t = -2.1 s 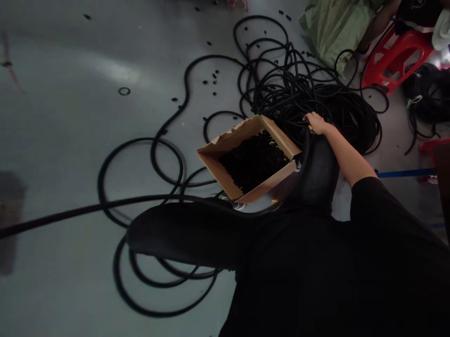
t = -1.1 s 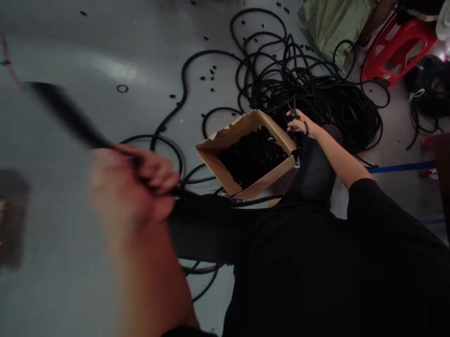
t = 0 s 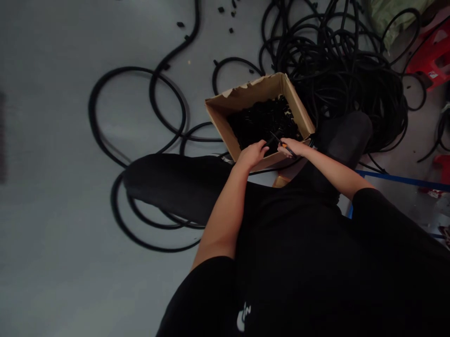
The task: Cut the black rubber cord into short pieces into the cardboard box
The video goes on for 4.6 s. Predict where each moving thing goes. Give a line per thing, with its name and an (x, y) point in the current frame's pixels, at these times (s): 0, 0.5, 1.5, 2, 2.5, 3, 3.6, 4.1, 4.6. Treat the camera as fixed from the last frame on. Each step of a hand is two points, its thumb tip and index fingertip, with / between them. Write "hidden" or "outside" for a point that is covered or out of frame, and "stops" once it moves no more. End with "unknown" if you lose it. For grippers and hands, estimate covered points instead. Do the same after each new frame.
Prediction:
right hand: (279, 151)/(280, 149) (275, 156)/(283, 152) (281, 157)/(286, 155) (282, 154)/(280, 153) (276, 153)/(283, 154) (281, 157)/(279, 156) (276, 152)/(283, 153) (279, 158)/(280, 156) unknown

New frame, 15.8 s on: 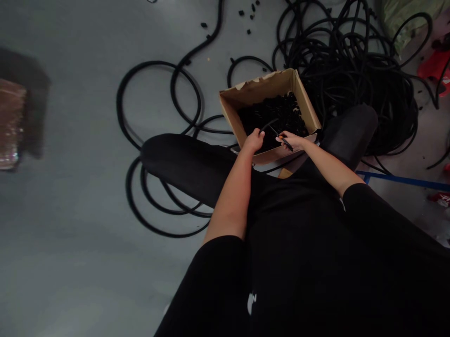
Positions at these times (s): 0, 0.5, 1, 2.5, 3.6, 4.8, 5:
long black rubber cord: (264, 128) (268, 130) (267, 134) (264, 136) (268, 134) stops
right hand: (270, 140)/(279, 138) (270, 131)/(280, 135) (269, 136)/(279, 137) (268, 144)/(278, 142) unknown

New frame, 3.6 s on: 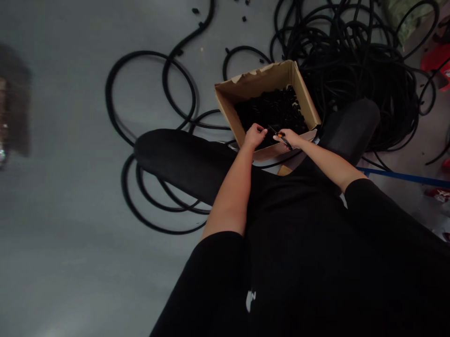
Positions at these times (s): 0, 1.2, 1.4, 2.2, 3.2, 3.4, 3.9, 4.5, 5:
left hand: (266, 132)/(265, 131) (269, 133)/(268, 134) (269, 132)/(267, 132) (270, 135)/(270, 139) (270, 133)/(267, 131) (271, 133)/(269, 136) (272, 136)/(270, 137) (267, 131)/(266, 131) (275, 138)/(272, 140)

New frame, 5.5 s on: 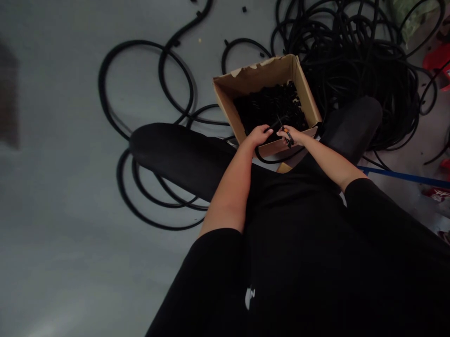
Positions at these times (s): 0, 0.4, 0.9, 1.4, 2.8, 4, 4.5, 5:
left hand: (272, 131)/(273, 134) (269, 127)/(270, 125) (264, 129)/(265, 130) (271, 132)/(269, 130) (270, 128)/(268, 133) unknown

